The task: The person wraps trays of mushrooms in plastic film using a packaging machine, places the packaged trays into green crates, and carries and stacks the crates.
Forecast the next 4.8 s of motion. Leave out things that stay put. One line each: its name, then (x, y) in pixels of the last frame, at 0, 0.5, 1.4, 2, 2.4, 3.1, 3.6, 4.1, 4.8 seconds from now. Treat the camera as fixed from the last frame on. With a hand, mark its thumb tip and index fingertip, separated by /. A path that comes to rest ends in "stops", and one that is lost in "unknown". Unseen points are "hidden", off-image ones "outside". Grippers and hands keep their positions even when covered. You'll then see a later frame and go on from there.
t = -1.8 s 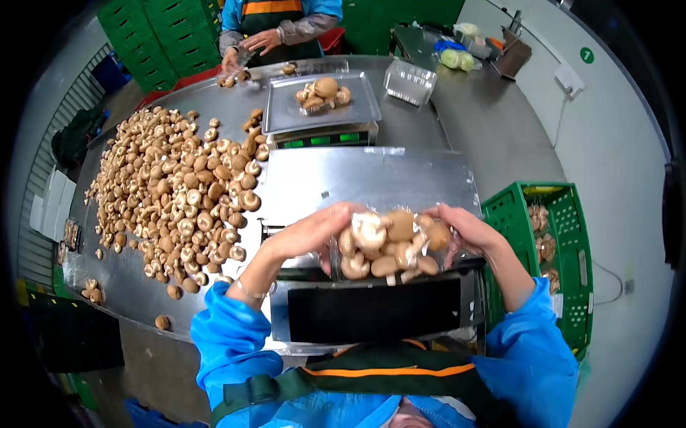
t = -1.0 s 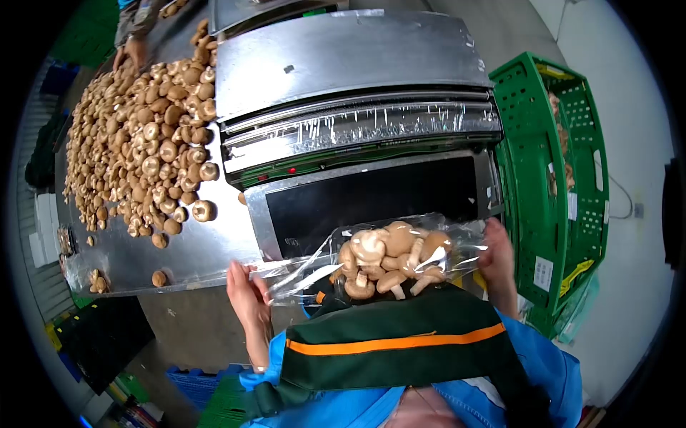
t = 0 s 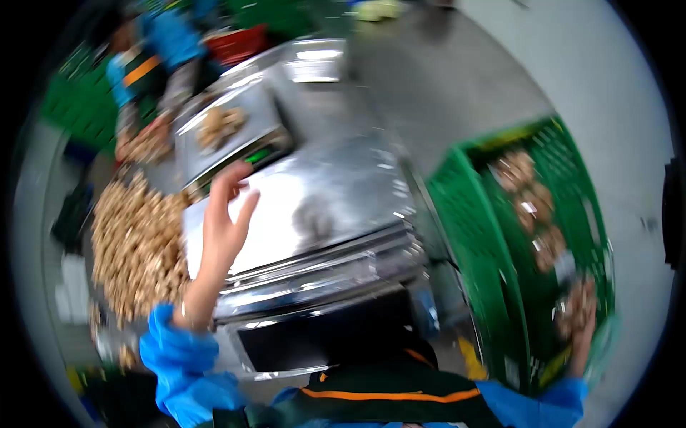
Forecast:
clear tray of mushrooms: (575, 308) (559, 282) stops
clear tray of mushrooms: (220, 128) (219, 126) (274, 225) (274, 225) (274, 225) (281, 367) (317, 335) (331, 388) (578, 325)
clear plastic wrapping film: (322, 280) (322, 280) (322, 280) (300, 327) (294, 198) (299, 303) (312, 277) stops
left hand: (253, 202)/(245, 175) (200, 149)/(203, 149) (229, 287)/(222, 269) (196, 367)/(198, 377) (221, 197)/(230, 196) (193, 366)/(225, 336) (248, 334)/(259, 340) (305, 376)/(314, 374) (422, 351)/(430, 337)
right hand: (591, 300)/(584, 290) (570, 279)/(566, 282) (300, 265)/(289, 222) (424, 352)/(439, 360) (285, 167)/(289, 171) (326, 341)/(325, 315) (380, 330)/(377, 319) (343, 386)/(340, 377) (605, 302)/(602, 312)

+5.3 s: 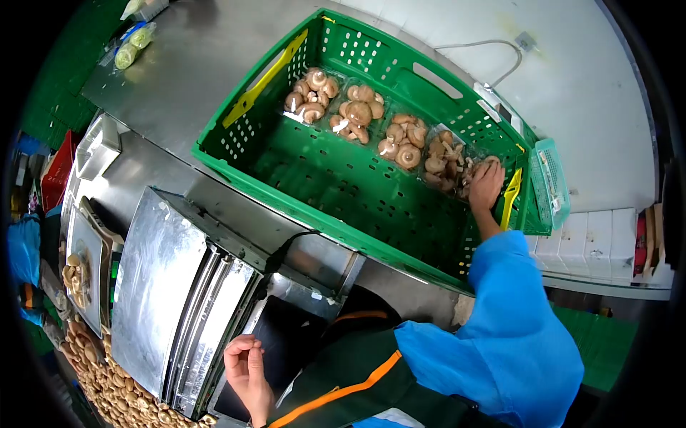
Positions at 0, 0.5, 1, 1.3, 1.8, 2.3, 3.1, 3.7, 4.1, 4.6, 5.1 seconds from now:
left hand: (257, 348)/(252, 344) (257, 356)/(253, 353) (267, 355)/(262, 356) (281, 353)/(276, 354) (280, 359)/(278, 360) (286, 352)/(285, 351) (276, 367)/(276, 367) (267, 366)/(267, 365) (263, 366)/(262, 365) (269, 361)/(268, 360) (209, 379)/(200, 375)
right hand: (484, 164)/(497, 156) (482, 169)/(495, 162) (476, 166)/(491, 165) (480, 167)/(490, 166) (474, 159)/(482, 153) (488, 159)/(494, 154) (478, 165)/(499, 147) (476, 168)/(495, 155) (476, 178)/(493, 156) (467, 163)/(479, 153) (386, 79)/(384, 57)

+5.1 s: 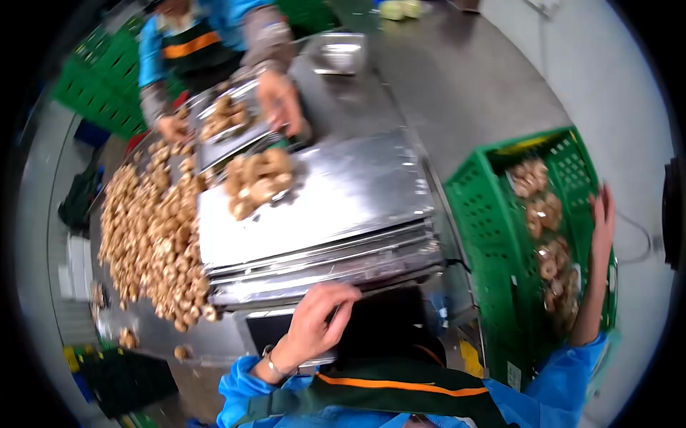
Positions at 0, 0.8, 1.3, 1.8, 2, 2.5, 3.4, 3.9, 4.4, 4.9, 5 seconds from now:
clear tray of mushrooms: (258, 182) (290, 217) (302, 210) (302, 210) (302, 217) (278, 307) (345, 372) (339, 378) (579, 211) (507, 202) (507, 198)
clear tray of mushrooms: (225, 118) (225, 118) (225, 118) (225, 118) (225, 118) (225, 118) (225, 118) (225, 118) (225, 118) (225, 118) (256, 131)
clear plastic wrapping film: (327, 275) (327, 275) (319, 274) (295, 180) (324, 218) (313, 278) (326, 270) stops
left hand: (350, 309)/(354, 300) (258, 268)/(235, 230) (244, 298)/(240, 306) (206, 171)/(218, 164) (267, 185)/(280, 182) (212, 296)/(250, 274) (299, 374)/(303, 372) (265, 364)/(293, 360) (218, 165)/(209, 150) (222, 147)/(221, 148) (224, 145)/(224, 148)
right hand: (594, 215)/(598, 200) (292, 217)/(286, 169) (382, 274)/(396, 280) (331, 114)/(318, 115) (316, 170)/(317, 169) (337, 245)/(333, 248) (383, 339)/(377, 332) (367, 325)/(362, 316) (614, 223)/(604, 216) (515, 207)/(511, 208) (503, 207)/(503, 207)

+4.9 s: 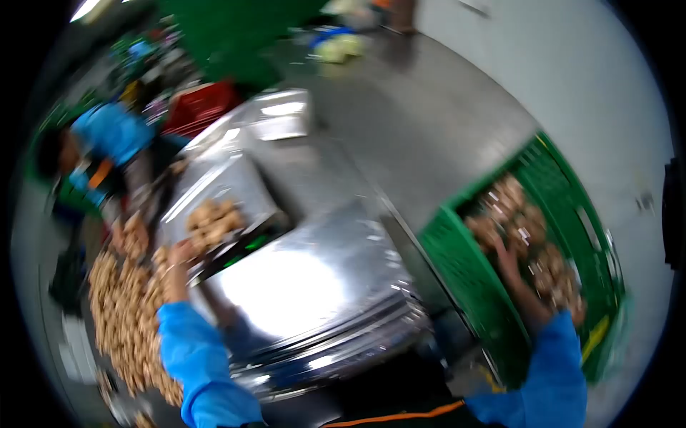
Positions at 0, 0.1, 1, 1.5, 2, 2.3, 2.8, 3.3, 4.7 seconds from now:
clear tray of mushrooms: (214, 223) (219, 221) (261, 332) (260, 336) (247, 349) (253, 338) (250, 346) (250, 346) (318, 420)
clear plastic wrapping film: (332, 358) (332, 358) (332, 358) (332, 358) (332, 358) (332, 358) (332, 358) (312, 383) (314, 381)
left hand: (192, 239)/(192, 238) (193, 238)/(194, 240) (243, 339)/(240, 325) (281, 320)/(268, 289) (246, 354)/(225, 323) (262, 349)/(223, 313) (239, 387)/(213, 374) (240, 423)/outside (267, 427)/(280, 417)
right hand: (497, 235)/(492, 235) (484, 238)/(484, 236) (289, 343)/(273, 309) (291, 349)/(271, 321) (267, 334)/(266, 295) (271, 321)/(264, 299) (353, 328)/(363, 305) (403, 376)/(418, 385) (342, 404)/(339, 390)

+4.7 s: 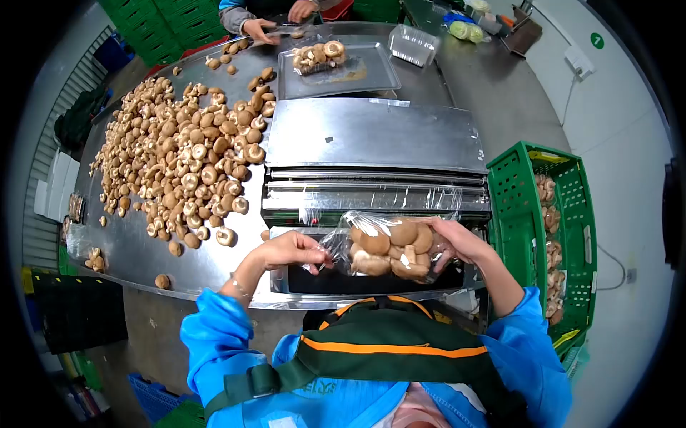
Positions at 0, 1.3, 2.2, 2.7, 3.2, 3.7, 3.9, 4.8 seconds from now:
clear tray of mushrooms: (389, 248) (559, 267) hidden hidden hidden hidden hidden hidden
clear tray of mushrooms: (318, 57) (318, 57) (328, 54) (332, 62) (315, 77) (351, 120) (352, 119) (356, 122)
clear plastic wrapping film: (386, 219) (336, 167) stops
left hand: (321, 246)/(331, 248) (487, 235)/(490, 220) (300, 63)/(301, 65) (301, 58)/(301, 61) (293, 92)/(294, 96) (316, 141)/(316, 142) (322, 141)/(308, 124) (347, 144)/(325, 88)
right hand: (442, 218)/(422, 223) (594, 249)/(581, 232) (529, 230)/(532, 228) (480, 110)/(482, 88) (340, 75)/(338, 83) (374, 148)/(377, 133) (371, 98)/(370, 85) (362, 65)/(350, 51)

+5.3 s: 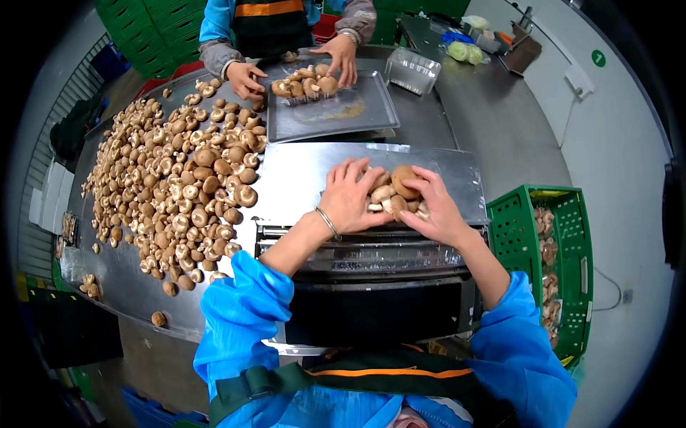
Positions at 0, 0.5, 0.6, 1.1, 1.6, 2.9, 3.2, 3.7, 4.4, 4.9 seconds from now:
clear tray of mushrooms: (392, 194) (396, 194) (396, 194) (396, 194) (396, 199) (370, 360) (393, 358) (544, 314) hidden hidden
clear tray of mushrooms: (304, 83) (304, 83) (304, 83) (304, 83) (304, 83) (304, 83) (304, 83) (304, 83) (335, 91) (395, 195)
large brown mushroom: (405, 181) (406, 178) (406, 178) (406, 178) (408, 184) (383, 349) (407, 375) hidden hidden hidden
clear plastic wrapping film: (381, 257) (384, 259) (386, 260) (414, 168) (393, 212) (388, 256) stops
left hand: (387, 216)/(381, 170) (319, 255)/(301, 257) (323, 249)/(308, 256) (278, 122)/(306, 124) (363, 163)/(365, 175) (336, 349)/(348, 348) (416, 330)/(427, 328) (311, 97)/(301, 87) (295, 98)/(293, 99) (345, 219)/(337, 208)
right hand: (406, 214)/(410, 181) (449, 252)/(462, 254) (447, 252)/(456, 258) (529, 135)/(528, 138) (438, 167)/(423, 180) (389, 363)/(385, 359) (440, 373)/(441, 333) (552, 307)/(544, 305) (559, 274)/(563, 265) (458, 232)/(459, 213)

